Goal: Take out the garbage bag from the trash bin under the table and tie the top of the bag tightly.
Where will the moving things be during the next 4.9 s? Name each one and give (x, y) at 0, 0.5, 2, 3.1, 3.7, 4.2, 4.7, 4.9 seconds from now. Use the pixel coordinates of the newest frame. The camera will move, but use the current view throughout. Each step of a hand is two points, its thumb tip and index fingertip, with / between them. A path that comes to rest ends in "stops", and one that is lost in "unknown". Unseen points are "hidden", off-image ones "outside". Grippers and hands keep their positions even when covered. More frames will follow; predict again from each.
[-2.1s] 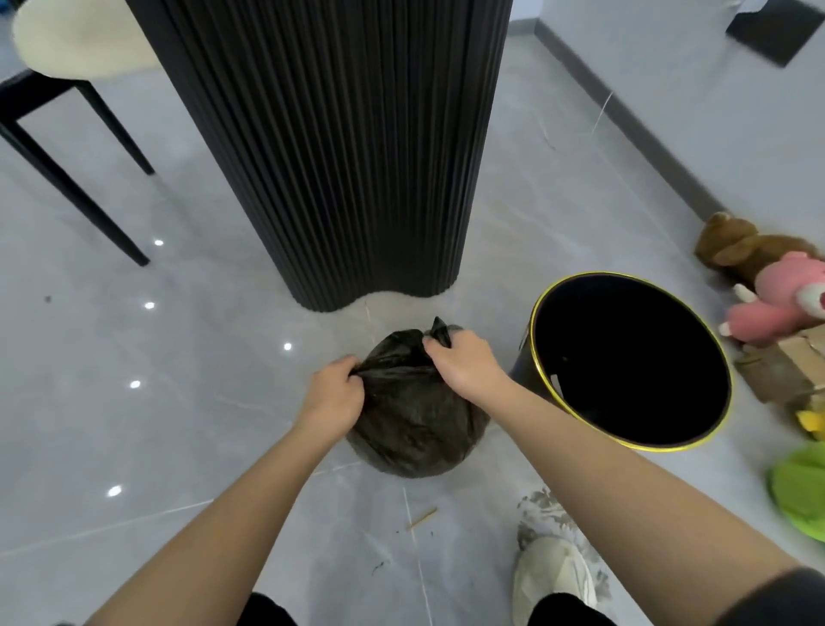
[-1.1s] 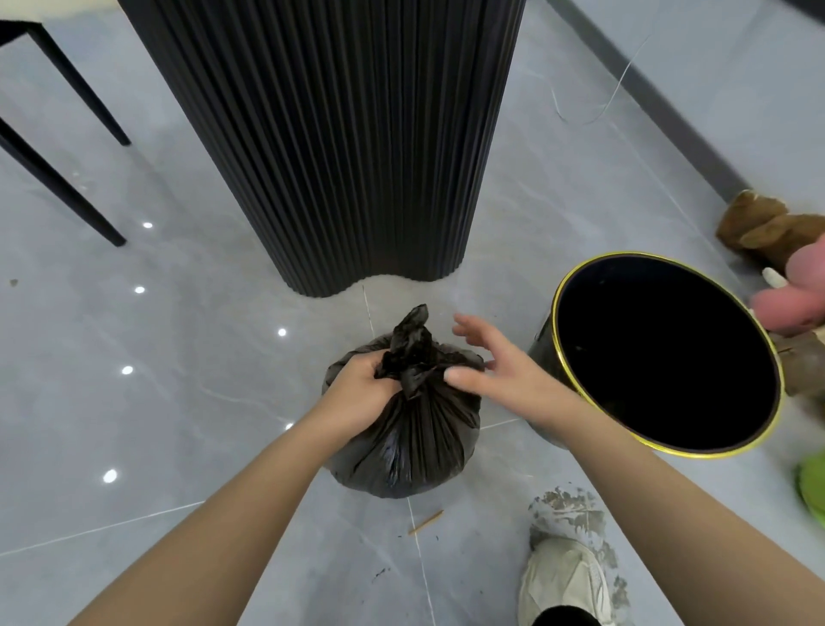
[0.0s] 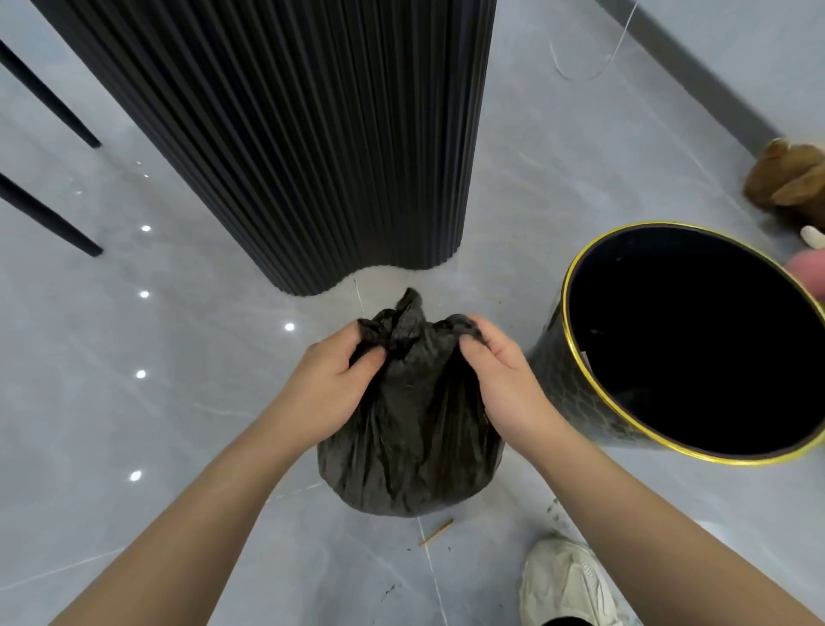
black garbage bag: (410, 419) (428, 421) (443, 466) (432, 460) (436, 453) (447, 444) (435, 432) (432, 425)
left hand: (383, 343)/(399, 344) (407, 342)/(423, 341) (415, 365)/(418, 373) (436, 349)/(410, 372) (423, 347)/(423, 352) (415, 371)/(400, 390) (422, 368)/(392, 391) (424, 360)/(395, 387)
right hand: (456, 336)/(431, 334) (456, 325)/(431, 327) (426, 377)/(411, 392) (421, 414)/(426, 408) (436, 402)/(444, 412) (429, 397)/(438, 396) (422, 385)/(444, 377) (413, 387)/(443, 385)

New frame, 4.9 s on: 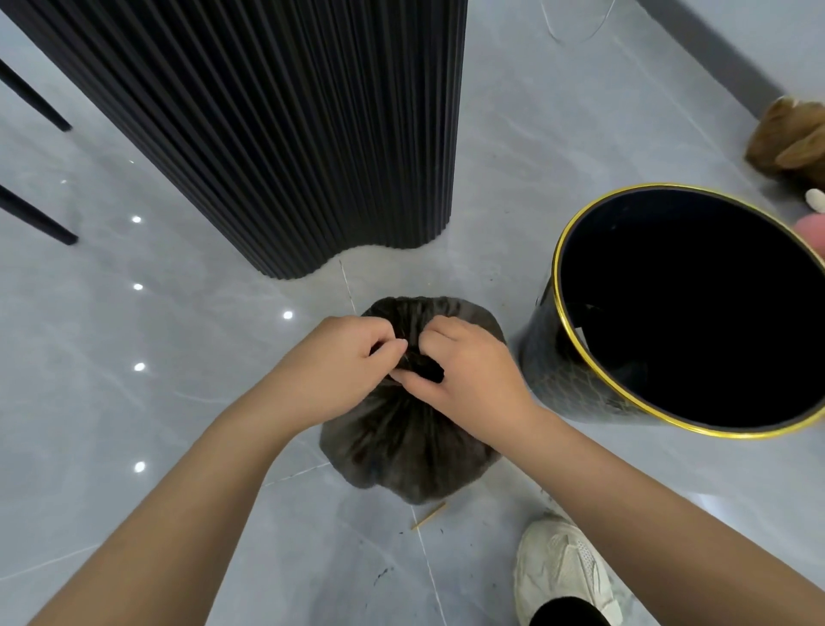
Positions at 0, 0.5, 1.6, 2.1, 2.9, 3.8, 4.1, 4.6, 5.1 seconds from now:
black garbage bag: (414, 407) (416, 382) (407, 382) (412, 421) (396, 398) (395, 380) (402, 392) (427, 400) (425, 403)
left hand: (403, 339)/(372, 368) (408, 337)/(382, 356) (401, 336)/(376, 356) (399, 337)/(375, 358) (403, 327)/(381, 350) (398, 322)/(383, 348) (409, 332)/(393, 357) (410, 339)/(385, 368) (392, 340)/(357, 375)
right hand: (394, 368)/(426, 365) (397, 372)/(424, 365) (404, 370)/(425, 358) (390, 380)/(426, 380) (408, 379)/(422, 322) (396, 384)/(418, 368) (402, 363)/(411, 327) (405, 358)/(399, 350) (411, 352)/(424, 360)

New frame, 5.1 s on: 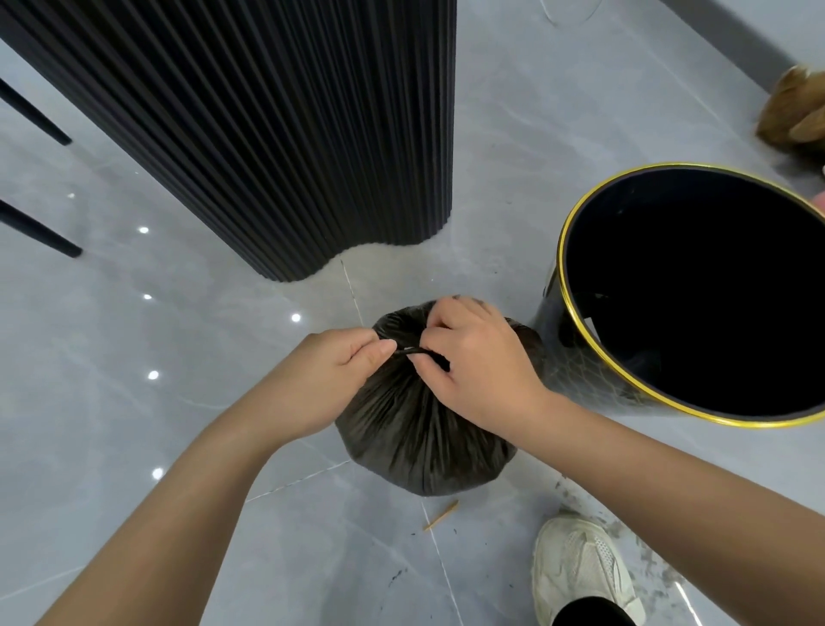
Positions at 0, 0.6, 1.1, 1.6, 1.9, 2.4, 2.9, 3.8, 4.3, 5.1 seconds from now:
black garbage bag: (429, 403) (428, 387) (436, 375) (450, 388) (446, 378) (439, 356) (452, 395) (470, 402) (462, 404) (452, 405)
left hand: (393, 339)/(358, 376) (387, 360)/(372, 392) (413, 432)/(407, 425) (389, 357)/(391, 374) (451, 406)/(439, 408) (428, 402)/(428, 402) (403, 337)/(421, 339) (449, 362)/(453, 356) (451, 333)/(450, 380) (406, 372)/(428, 373)
right hand: (413, 351)/(427, 358) (415, 350)/(424, 356) (429, 340)/(420, 339) (445, 352)/(429, 369) (444, 351)/(426, 363) (431, 346)/(415, 346) (481, 398)/(466, 401) (479, 388)/(467, 382) (471, 384)/(456, 383) (467, 381)/(449, 381)

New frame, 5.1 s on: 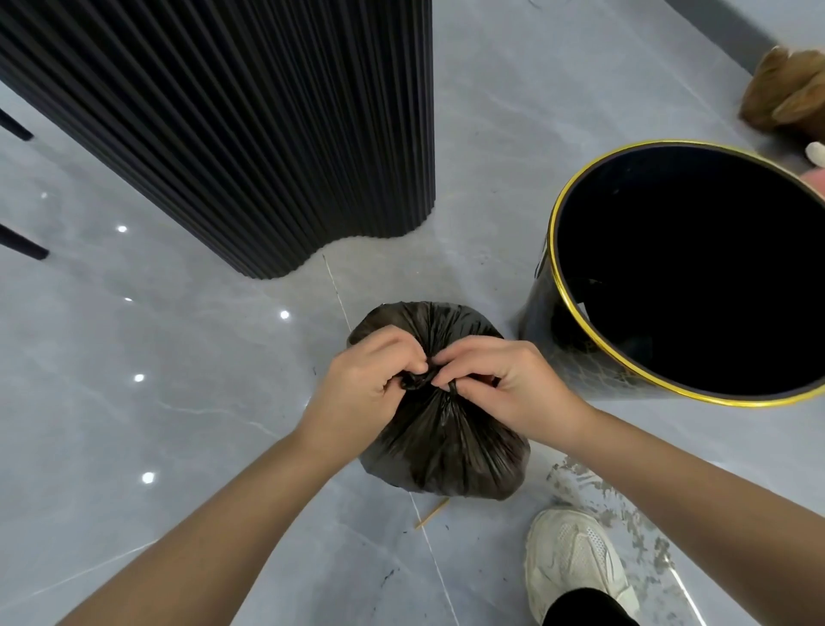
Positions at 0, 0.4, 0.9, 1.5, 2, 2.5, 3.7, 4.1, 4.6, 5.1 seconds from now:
black garbage bag: (438, 403) (445, 402) (448, 399) (444, 400) (443, 402) (447, 400) (441, 389) stops
left hand: (390, 371)/(413, 370) (438, 365)/(434, 394) (397, 379)/(422, 386) (424, 386)/(422, 387) (436, 370)/(424, 390) (434, 392)/(439, 393) (415, 355)/(427, 345) (401, 350)/(417, 363) (443, 351)/(439, 357) (389, 367)/(411, 375)
right hand: (453, 378)/(434, 378) (444, 385)/(431, 386) (454, 384)/(439, 382) (449, 390)/(432, 393) (441, 397)/(431, 400) (458, 398)/(444, 399) (446, 351)/(434, 343) (438, 357)/(430, 342) (451, 357)/(439, 350) (451, 357)/(437, 348)

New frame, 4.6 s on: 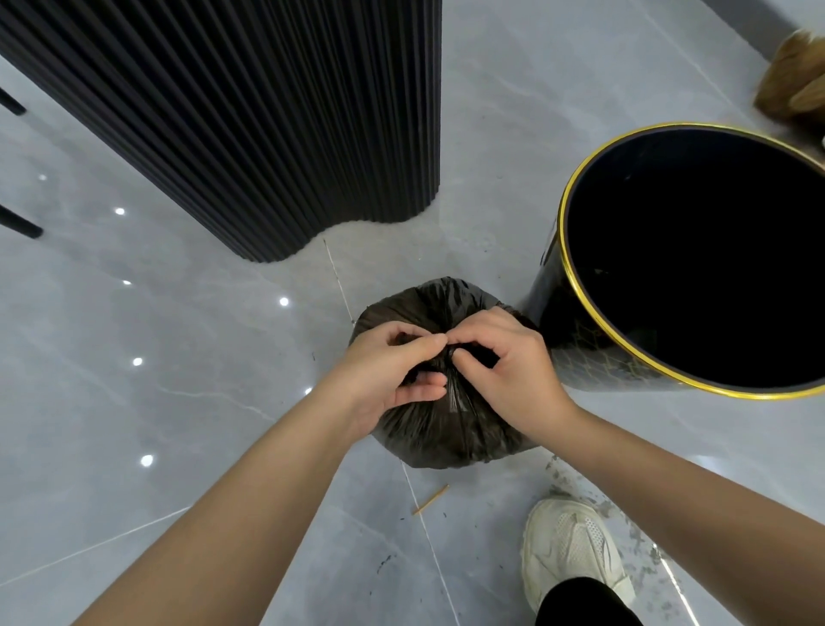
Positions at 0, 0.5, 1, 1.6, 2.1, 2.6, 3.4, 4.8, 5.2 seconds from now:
black garbage bag: (446, 374) (445, 372) (450, 372) (452, 387) (451, 380) (454, 378) (447, 357) (446, 346) (440, 356)
left hand: (447, 338)/(442, 344) (391, 353)/(413, 362) (441, 356)/(437, 366) (421, 319)/(439, 368) (405, 351)/(435, 345) (416, 344)/(402, 329) (438, 330)/(442, 329) (432, 327)/(440, 325) (422, 343)/(421, 330)
right hand: (455, 345)/(442, 337) (454, 344)/(440, 335) (462, 354)/(446, 346) (453, 360)/(438, 356) (451, 348)/(441, 330) (458, 332)/(451, 321) (449, 338)/(448, 331) (446, 341)/(452, 327) (458, 338)/(452, 317)

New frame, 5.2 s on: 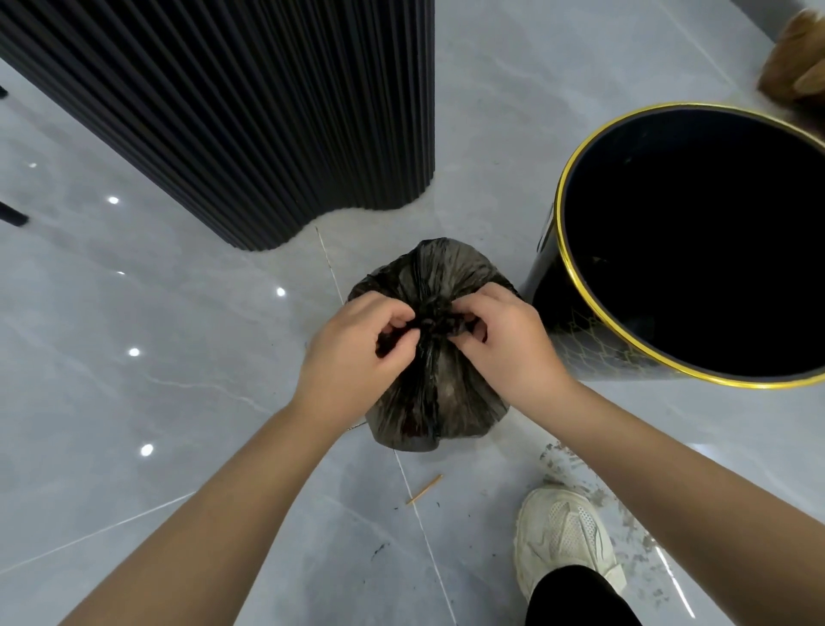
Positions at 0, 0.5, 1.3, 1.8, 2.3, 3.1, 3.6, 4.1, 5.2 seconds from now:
black garbage bag: (432, 346) (417, 354) hidden hidden hidden hidden hidden outside outside
left hand: (413, 332)/(412, 319) (371, 331)/(367, 334) unknown
right hand: (451, 327)/(445, 306) (448, 327)/(450, 327) unknown

